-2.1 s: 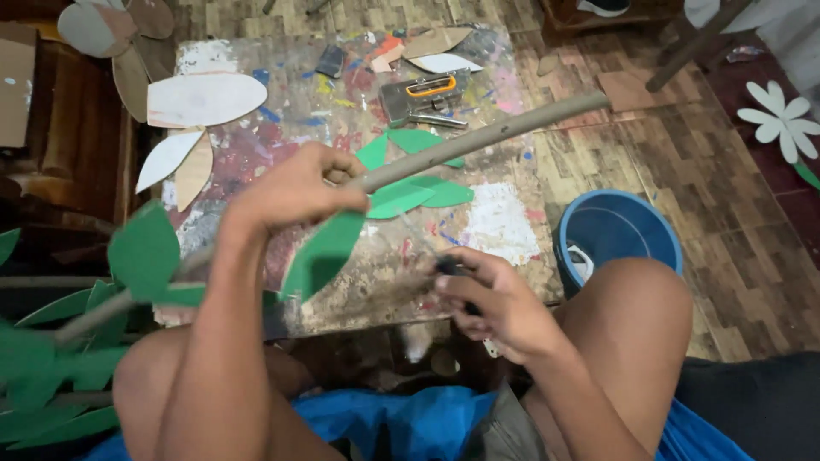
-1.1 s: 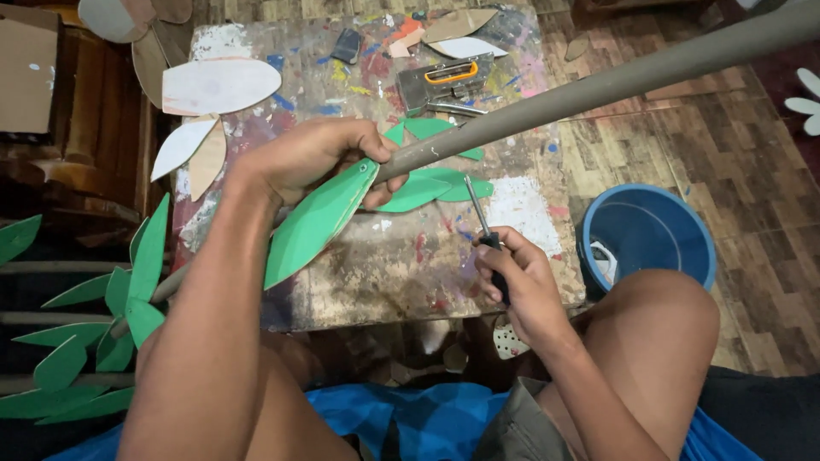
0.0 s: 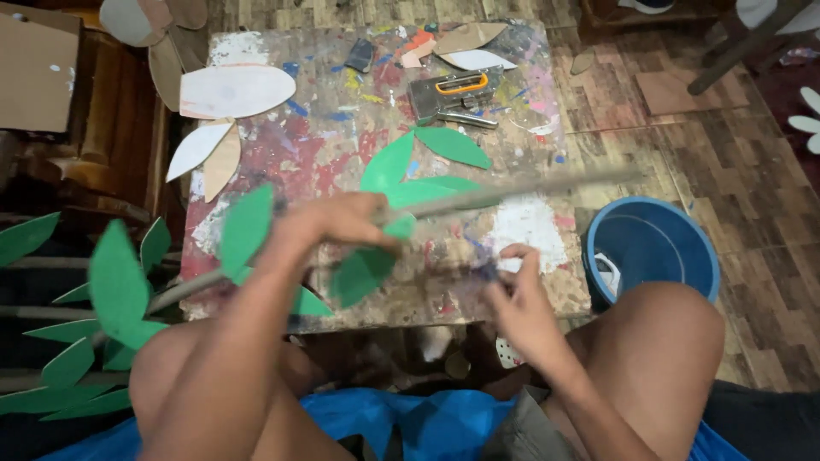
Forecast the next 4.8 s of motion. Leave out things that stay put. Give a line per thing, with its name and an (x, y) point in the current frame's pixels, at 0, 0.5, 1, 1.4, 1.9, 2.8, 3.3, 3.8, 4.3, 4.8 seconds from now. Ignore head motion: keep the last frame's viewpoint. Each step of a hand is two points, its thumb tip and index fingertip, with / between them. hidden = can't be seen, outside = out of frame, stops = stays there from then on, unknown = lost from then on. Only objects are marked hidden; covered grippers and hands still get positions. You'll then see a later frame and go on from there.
long wooden branch with green leaves: (314, 233) (323, 270) stops
black-handled screwdriver: (487, 271) (497, 262) (479, 260) (475, 263) (480, 260) (452, 268) (459, 257) (445, 260) (463, 261) (446, 266)
pair of green leaf cutouts: (368, 266) (401, 301) (407, 291) (405, 290) (410, 286) (388, 294) (373, 303) stops
left hand: (406, 266)/(384, 234) (435, 259)/(435, 255) (436, 255)/(439, 256) (436, 256)/(440, 255) (426, 264)/(444, 258) (440, 277)/(434, 263) (447, 265)/(434, 266) (442, 270)/(434, 263) stops
right hand: (489, 292)/(494, 262) (509, 278)/(506, 258) (488, 269)/(500, 255) (485, 272)/(497, 259) (495, 265)/(507, 254) (484, 267)/(490, 276) (455, 250)/(487, 266) (475, 262)/(483, 266) (466, 275)/(479, 247) (457, 272)/(478, 269)

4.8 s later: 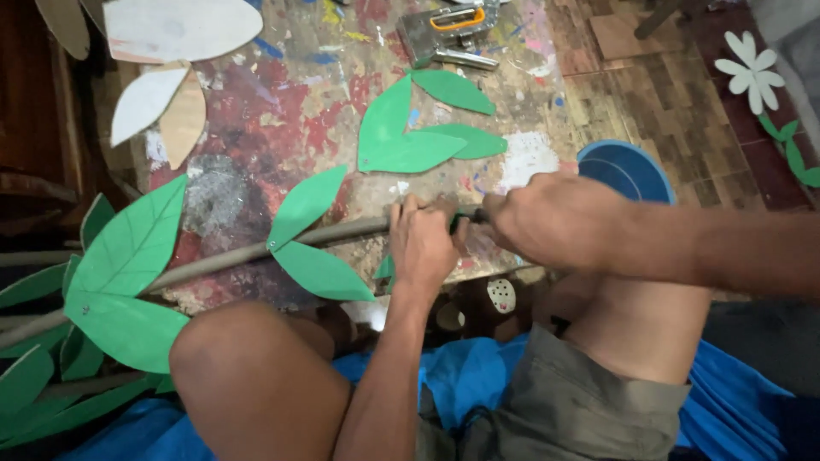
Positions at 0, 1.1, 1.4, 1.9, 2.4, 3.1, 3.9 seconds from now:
black-handled screwdriver: (482, 215) (500, 217) (481, 216) (482, 215) (470, 211) (481, 218) (478, 221)
right hand: (495, 221)/(518, 216) (501, 207)/(538, 240) (507, 225)/(514, 214) (490, 231)/(511, 200) (480, 208)/(503, 209) (495, 218)/(529, 223) (487, 215)/(515, 228)

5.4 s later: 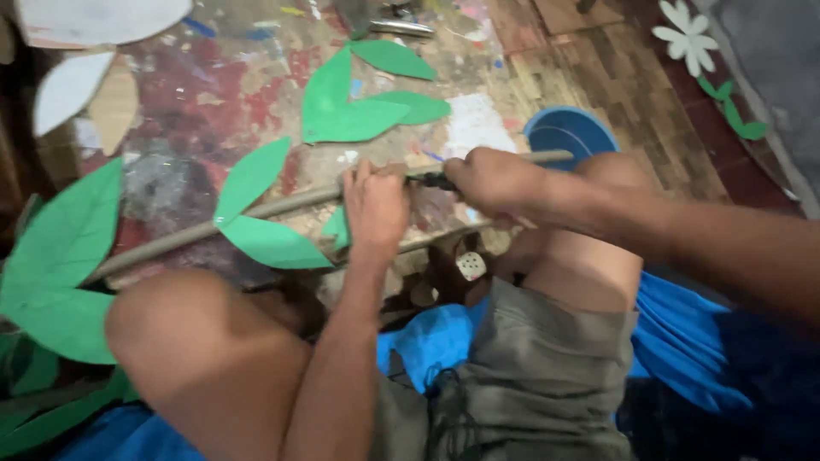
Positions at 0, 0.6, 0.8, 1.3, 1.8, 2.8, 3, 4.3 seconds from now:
black-handled screwdriver: (436, 181) (426, 171) (427, 172) (432, 175) (422, 179) (411, 174) (411, 175) (429, 148)
pair of green leaf cutouts: (338, 227) (332, 217) (333, 219) (335, 213) (335, 218) (332, 212) (332, 212) (423, 220)
left hand: (404, 182)/(404, 180) (405, 184)/(400, 179) (407, 181)/(405, 173) (405, 181)/(407, 170) (404, 184)/(403, 170) (397, 184)/(399, 171) (401, 182)/(398, 175) (420, 184)/(380, 185)
right hand: (444, 168)/(474, 198) (439, 170)/(459, 169) (428, 163)/(459, 181) (451, 172)/(476, 183) (454, 177)/(465, 182) (450, 177)/(447, 182) (425, 185)/(451, 187) (438, 163)/(449, 172)

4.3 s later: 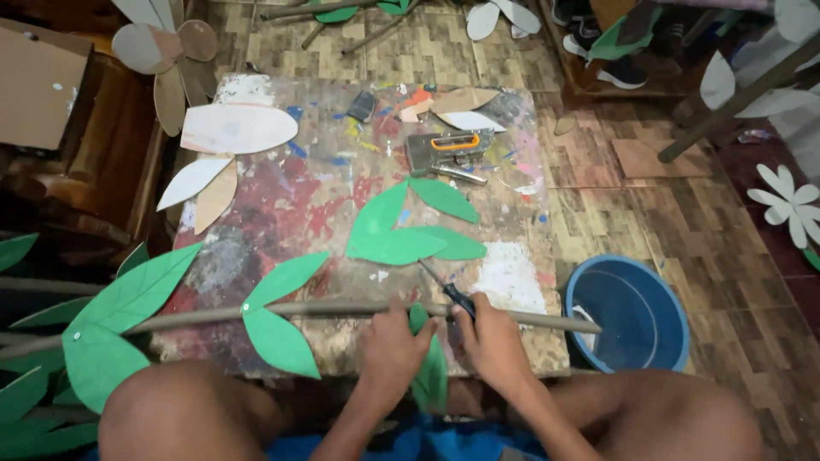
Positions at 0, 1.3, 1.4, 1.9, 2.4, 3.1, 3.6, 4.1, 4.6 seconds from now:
black-handled screwdriver: (451, 292) (442, 314) (438, 316) (436, 311) (437, 310) (439, 307) (440, 319) (459, 301) (454, 320)
pair of green leaf cutouts: (429, 359) (435, 357) (435, 358) (438, 357) (440, 356) (446, 354) (443, 352) (442, 336) (441, 338)
left hand: (436, 322)/(401, 311) (440, 326)/(409, 344) (438, 326)/(413, 341) (436, 323)/(414, 337) (438, 323)/(417, 333) (437, 319)/(425, 336) (430, 319)/(405, 336) (439, 321)/(414, 335) (434, 320)/(412, 328)
right hand: (456, 309)/(466, 318) (451, 335)/(458, 329) (448, 338)/(456, 330) (449, 334)/(453, 324) (451, 336)/(447, 324) (457, 324)/(461, 331) (463, 344)/(461, 331) (469, 329)/(471, 315) (465, 355)/(475, 329)

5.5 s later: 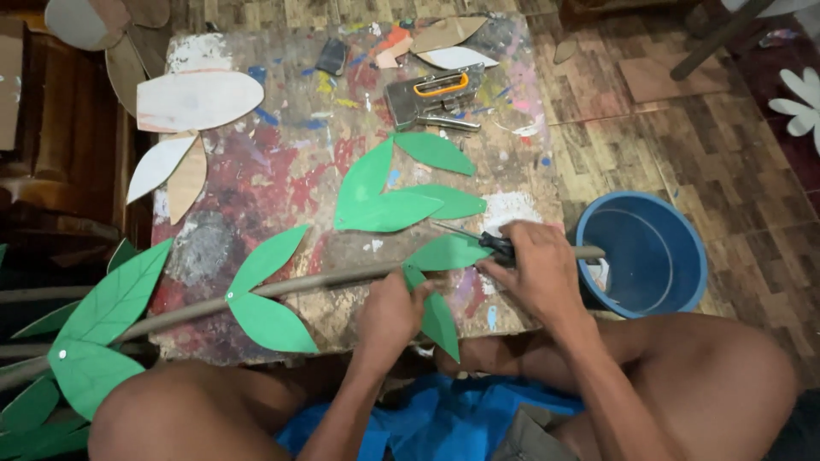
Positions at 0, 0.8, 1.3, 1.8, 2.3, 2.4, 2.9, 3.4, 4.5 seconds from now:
long wooden branch with green leaves: (301, 283) (299, 260) (299, 260) (300, 260) (296, 260) (295, 260) (260, 241) (255, 269) (240, 274)
black-handled screwdriver: (488, 239) (496, 228) (493, 229) (502, 218) (497, 237) (478, 260) (462, 295) (443, 277) (442, 279)
pair of green leaf cutouts: (434, 282) (429, 285) (428, 285) (429, 277) (424, 281) (424, 276) (417, 225) (402, 159) (418, 178)
left hand: (434, 288)/(409, 297) (431, 293)/(408, 294) (428, 290)/(408, 296) (427, 291)/(405, 298) (381, 276)/(377, 253) (389, 281)/(391, 258) (366, 227)/(363, 225) (336, 211)/(341, 155) (347, 230)/(355, 177)
right hand: (484, 266)/(506, 241) (478, 253)/(509, 256) (478, 255)/(505, 262) (480, 244)/(495, 251) (486, 264)/(495, 242) (478, 286)/(478, 251) (470, 318)/(465, 284) (448, 310)/(450, 266) (445, 316)/(453, 268)

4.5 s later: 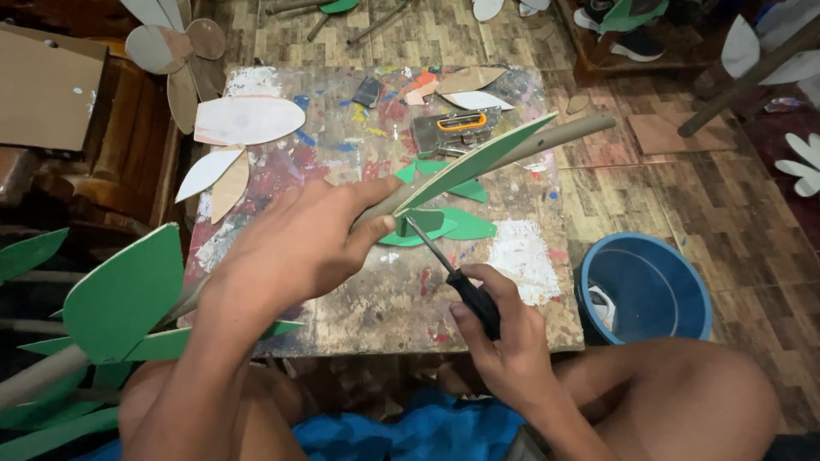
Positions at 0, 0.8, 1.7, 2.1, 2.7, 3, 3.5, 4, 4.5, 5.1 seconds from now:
long wooden branch with green leaves: (295, 250) (338, 257) (347, 260) (349, 263) (352, 279) (362, 271) (374, 282) (365, 277) stops
black-handled screwdriver: (457, 279) (485, 272) (470, 284) (467, 294) (496, 299) (506, 290) (515, 300) (519, 297) (508, 301) (495, 304)
pair of green leaf cutouts: (446, 186) (472, 180) (456, 210) (456, 218) (474, 223) (494, 218) (494, 226) (495, 234) (501, 231) (491, 229)
left hand: (386, 221)/(392, 183) (416, 218)/(420, 180) (399, 229)/(435, 190) (383, 243)/(438, 193) (441, 230)/(413, 242) (470, 207)/(436, 236) (492, 217)/(446, 261) (466, 243)/(438, 255) (469, 240)/(437, 258) (461, 245)/(432, 253)
right hand: (457, 311)/(467, 270) (493, 295)/(480, 273) (471, 297)/(469, 274) (480, 295)/(482, 289) (494, 313)/(506, 292) (499, 305)/(513, 287) (515, 311)/(509, 310) (520, 309)/(519, 301) (510, 312)/(513, 306) (506, 291)/(475, 308)

